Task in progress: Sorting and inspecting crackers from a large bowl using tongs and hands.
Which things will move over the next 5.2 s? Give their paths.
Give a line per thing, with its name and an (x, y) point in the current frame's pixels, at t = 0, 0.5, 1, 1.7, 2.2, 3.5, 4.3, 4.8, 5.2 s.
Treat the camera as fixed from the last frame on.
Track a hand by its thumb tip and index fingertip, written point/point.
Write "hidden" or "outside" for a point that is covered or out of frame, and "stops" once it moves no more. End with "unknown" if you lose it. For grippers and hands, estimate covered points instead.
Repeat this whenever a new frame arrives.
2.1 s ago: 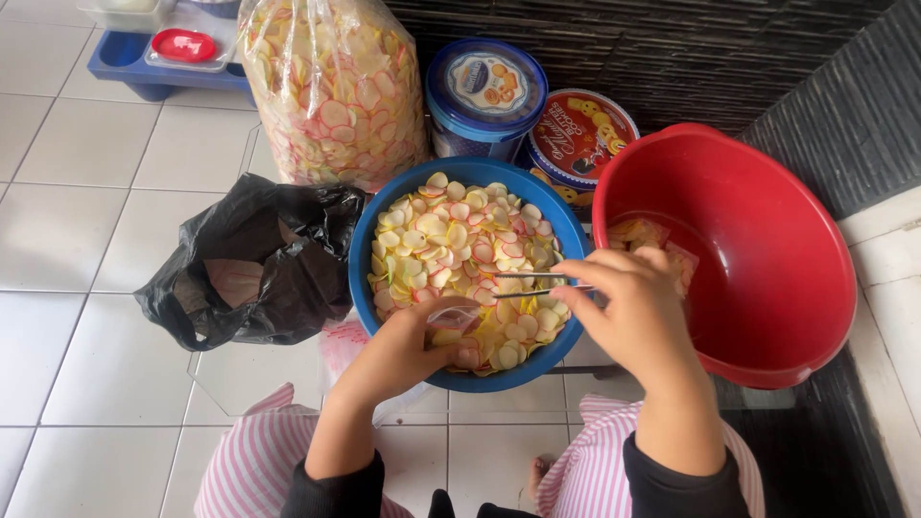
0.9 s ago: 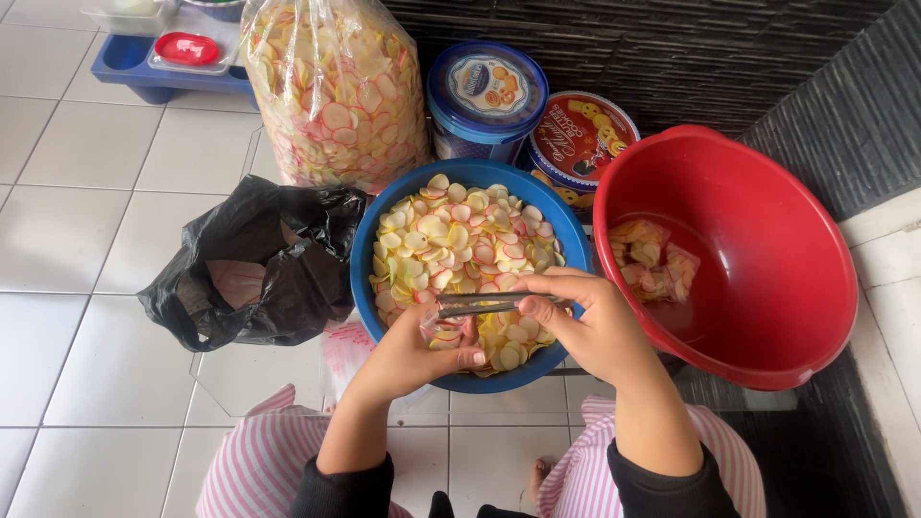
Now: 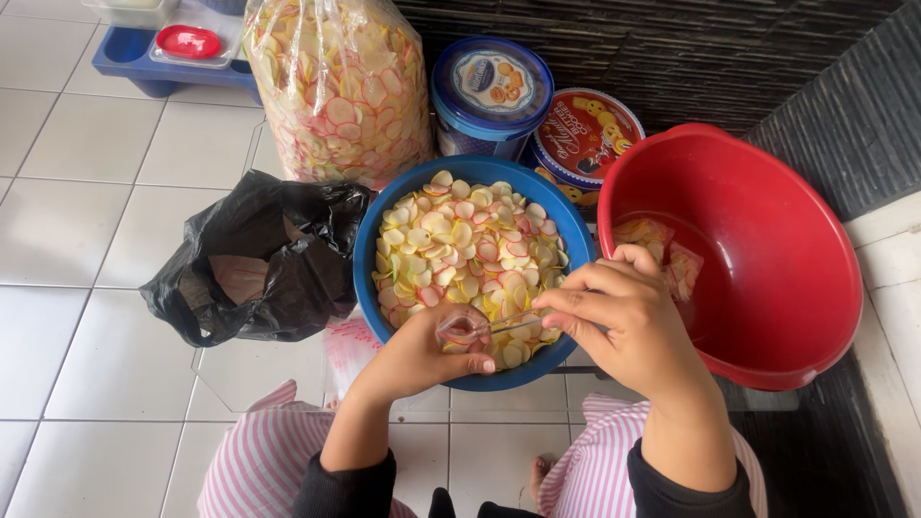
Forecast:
metal tongs: (521, 321) (514, 328) (523, 326) (525, 260) (530, 290) (519, 263) (536, 289) (486, 325) (519, 307)
small clear plastic bag: (462, 332) (464, 349) (468, 343) (434, 316) (446, 318) (436, 319) (441, 322) (464, 338) (450, 325)
left hand: (498, 369)/(490, 340) (499, 392)/(495, 363) (496, 370)/(503, 343) (470, 332)/(461, 317) (480, 344)/(471, 317) (471, 340)/(462, 316) (475, 345)/(468, 317) (495, 363)/(487, 327) (481, 351)/(472, 328)
right hand: (544, 313)/(531, 300) (522, 321)/(514, 310) (553, 314)/(550, 307) (535, 272)/(535, 254) (558, 282)/(548, 273) (527, 278)/(532, 260) (559, 282)/(551, 273) (496, 320)/(501, 315) (538, 310)/(539, 295)

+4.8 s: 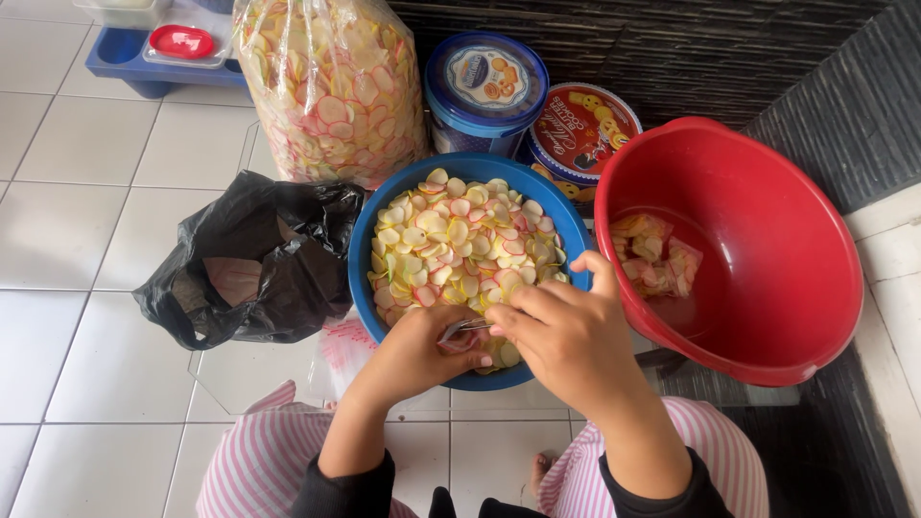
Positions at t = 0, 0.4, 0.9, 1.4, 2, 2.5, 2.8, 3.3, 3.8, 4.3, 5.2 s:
metal tongs: (481, 324) (514, 306) (516, 261) (539, 265) (475, 325) (535, 283) (502, 290) (512, 270) (541, 270) (512, 304) (487, 319)
small clear plastic bag: (460, 337) (445, 323) (430, 314) (433, 316) (455, 338) (434, 321) (410, 308) (415, 308) (433, 317) (427, 314) (449, 327)
left hand: (492, 361)/(484, 325) (478, 349)/(468, 326) (469, 333)/(460, 313) (468, 339)/(461, 314) (490, 370)/(485, 345) (477, 348)/(466, 322) (464, 322)/(449, 302) (461, 327)/(450, 304) (469, 343)/(463, 317) (463, 340)/(459, 316) (483, 356)/(479, 324)
right hand: (491, 318)/(496, 314) (533, 309)/(533, 293) (532, 269)/(535, 250) (567, 261)/(560, 255) (485, 320)/(483, 309) (550, 292)/(545, 268) (513, 294)/(513, 276) (527, 274)/(530, 264) (552, 270)/(557, 265) (522, 309)/(526, 288) (504, 322)/(508, 316)

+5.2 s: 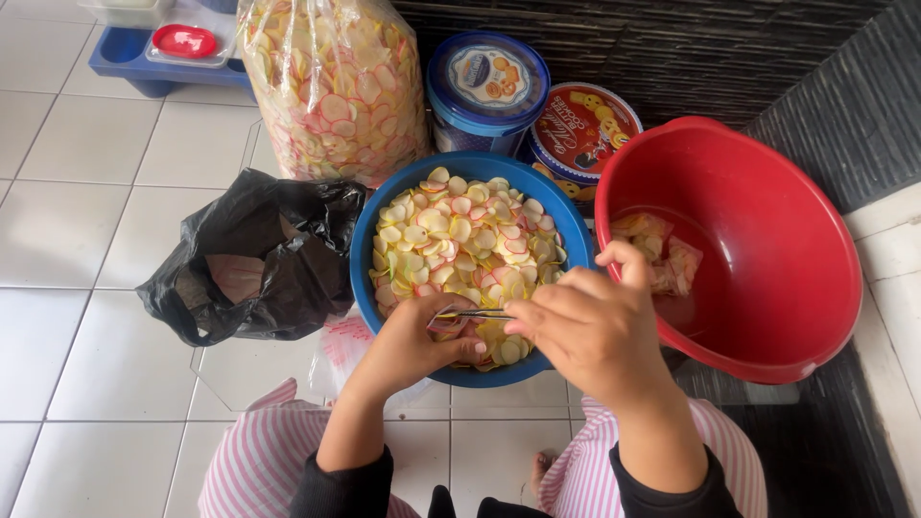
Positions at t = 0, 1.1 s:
metal tongs: (486, 314) (488, 294)
small clear plastic bag: (449, 324) (420, 309)
left hand: (483, 353)/(478, 320) (459, 330)/(452, 307)
right hand: (503, 317)/(507, 311) (495, 300)/(500, 290)

